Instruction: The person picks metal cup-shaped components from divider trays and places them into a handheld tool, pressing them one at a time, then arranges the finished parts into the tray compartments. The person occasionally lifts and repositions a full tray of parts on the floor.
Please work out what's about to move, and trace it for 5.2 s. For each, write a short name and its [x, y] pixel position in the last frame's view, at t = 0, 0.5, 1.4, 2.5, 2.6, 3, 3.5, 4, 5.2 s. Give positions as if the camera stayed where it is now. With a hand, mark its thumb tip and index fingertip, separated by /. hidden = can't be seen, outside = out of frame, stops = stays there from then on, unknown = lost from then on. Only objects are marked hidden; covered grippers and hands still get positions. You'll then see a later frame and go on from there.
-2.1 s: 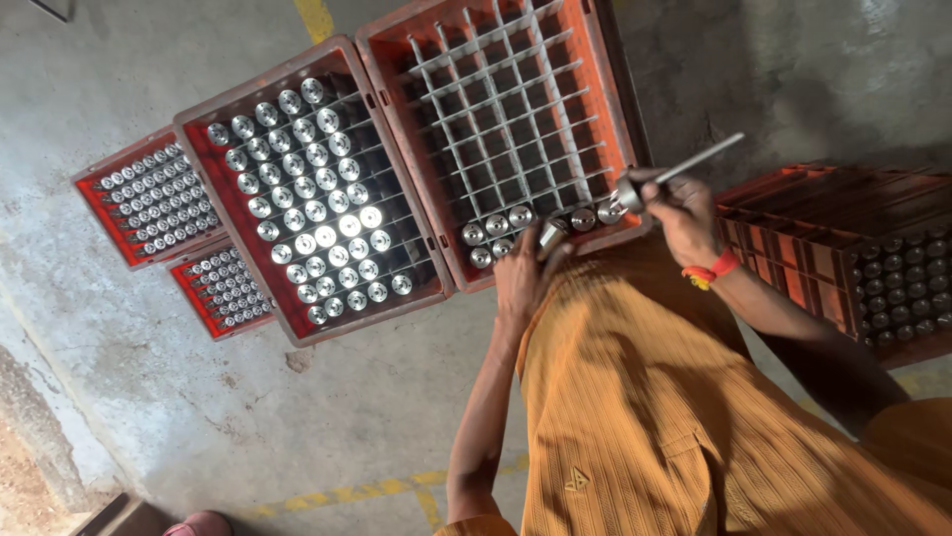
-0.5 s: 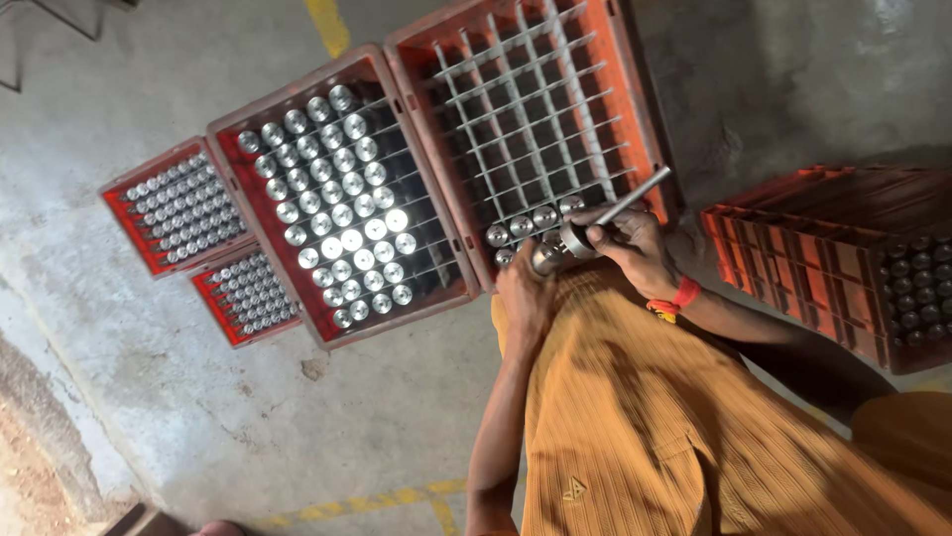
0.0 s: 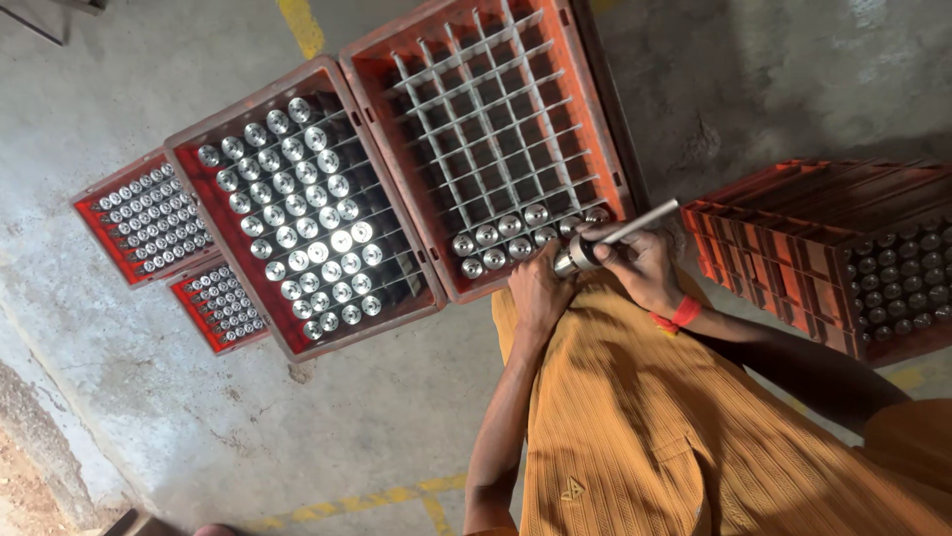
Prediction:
metal pin tool with long handle: [607, 241] [672, 190] [582, 247] [596, 277] [600, 281] [657, 232] [683, 228] [630, 254] [605, 284]
shiny metal cup: [565, 264] [564, 228] [560, 204] stops
shiny metal cup: [372, 255] [372, 255] [383, 248] [543, 310] [550, 310] [557, 280] [591, 204] [584, 200] [584, 200]
shiny metal cup: [361, 232] [361, 232] [361, 232] [361, 232] [361, 232] [361, 232] [361, 232] [366, 230] [555, 308]
left hand: [582, 273]/[566, 253] [564, 248]/[549, 214] [404, 247]/[378, 238] [585, 307]/[559, 290] [586, 310]/[563, 290] [586, 287]/[562, 255] [585, 244]/[591, 221] [382, 231]/[352, 223] [587, 314]/[566, 285]
right hand: [594, 250]/[586, 236] [655, 200]/[650, 188] [568, 259]/[558, 248] [584, 296]/[572, 282] [588, 300]/[576, 285] [641, 240]/[634, 231] [666, 237]/[661, 224] [615, 265]/[607, 250] [589, 302]/[578, 284]

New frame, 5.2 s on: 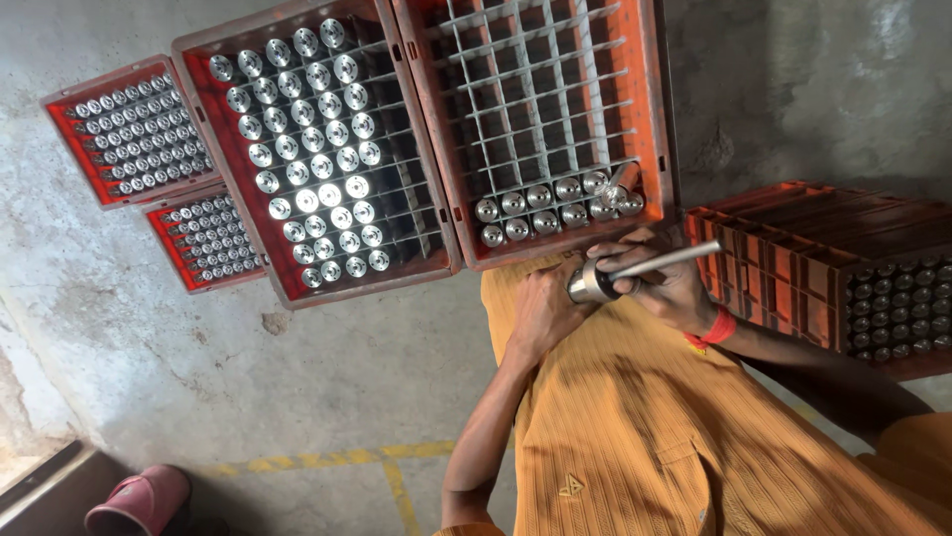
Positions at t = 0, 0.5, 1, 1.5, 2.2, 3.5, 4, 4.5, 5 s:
metal pin tool with long handle: [631, 271] [699, 228] [665, 229] [647, 228] [749, 186] [732, 189] [721, 234] [652, 236] [551, 238]
shiny metal cup: [580, 287] [495, 218] [479, 184] stops
shiny metal cup: [369, 153] [369, 153] [369, 153] [369, 153] [370, 150] [653, 246] [675, 262] [611, 262] [524, 270]
left hand: [602, 300]/[585, 268] [511, 220]/[484, 188] [468, 231]/[464, 214] [392, 176]/[363, 158] [398, 135]/[358, 126] [659, 246]/[632, 239] [679, 273]/[658, 262] [625, 272]/[601, 251] [551, 284]/[545, 249]
right hand: [611, 287]/[602, 267] [679, 236]/[674, 220] [666, 225]/[653, 241] [629, 219]/[629, 206] [791, 153]/[757, 139] [726, 211]/[681, 187] [698, 272]/[682, 225] [627, 274]/[618, 229] [529, 278]/[523, 233]

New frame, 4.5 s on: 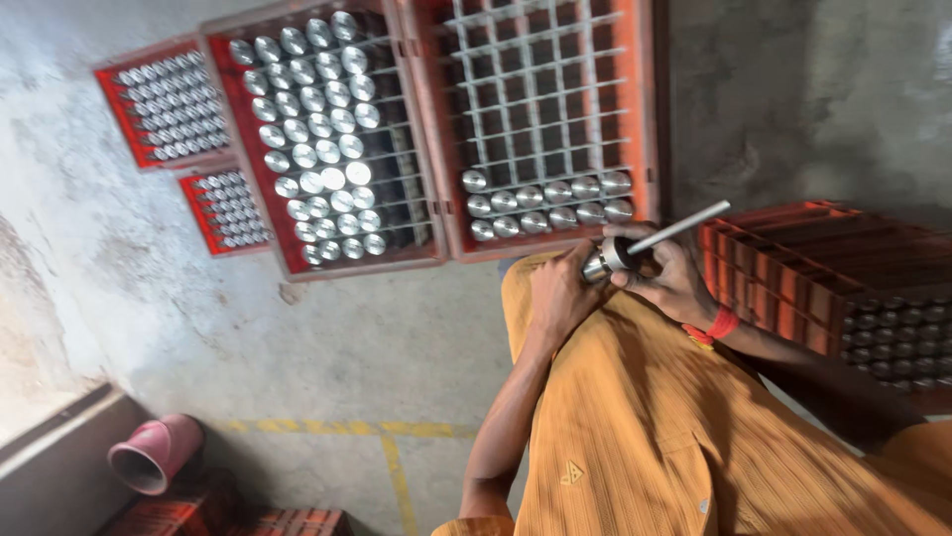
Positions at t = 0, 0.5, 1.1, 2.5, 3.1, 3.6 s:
metal pin tool with long handle: [643, 246] [543, 238] [664, 206] [641, 224] [634, 209] [616, 234]
shiny metal cup: [597, 268] [515, 267] [591, 250] [506, 173] stops
shiny metal cup: [366, 115] [366, 115] [366, 115] [374, 109] [511, 246] [552, 264]
left hand: [615, 278]/[594, 255] [543, 283]/[540, 248] [613, 273]/[599, 233] [406, 108]/[371, 95] [551, 246]/[539, 242] [590, 272]/[574, 244]
right hand: [613, 281]/[610, 236] [518, 275]/[518, 230] [681, 168]/[653, 187] [616, 236]/[612, 234] [625, 218]/[601, 211] [586, 270]/[574, 217]

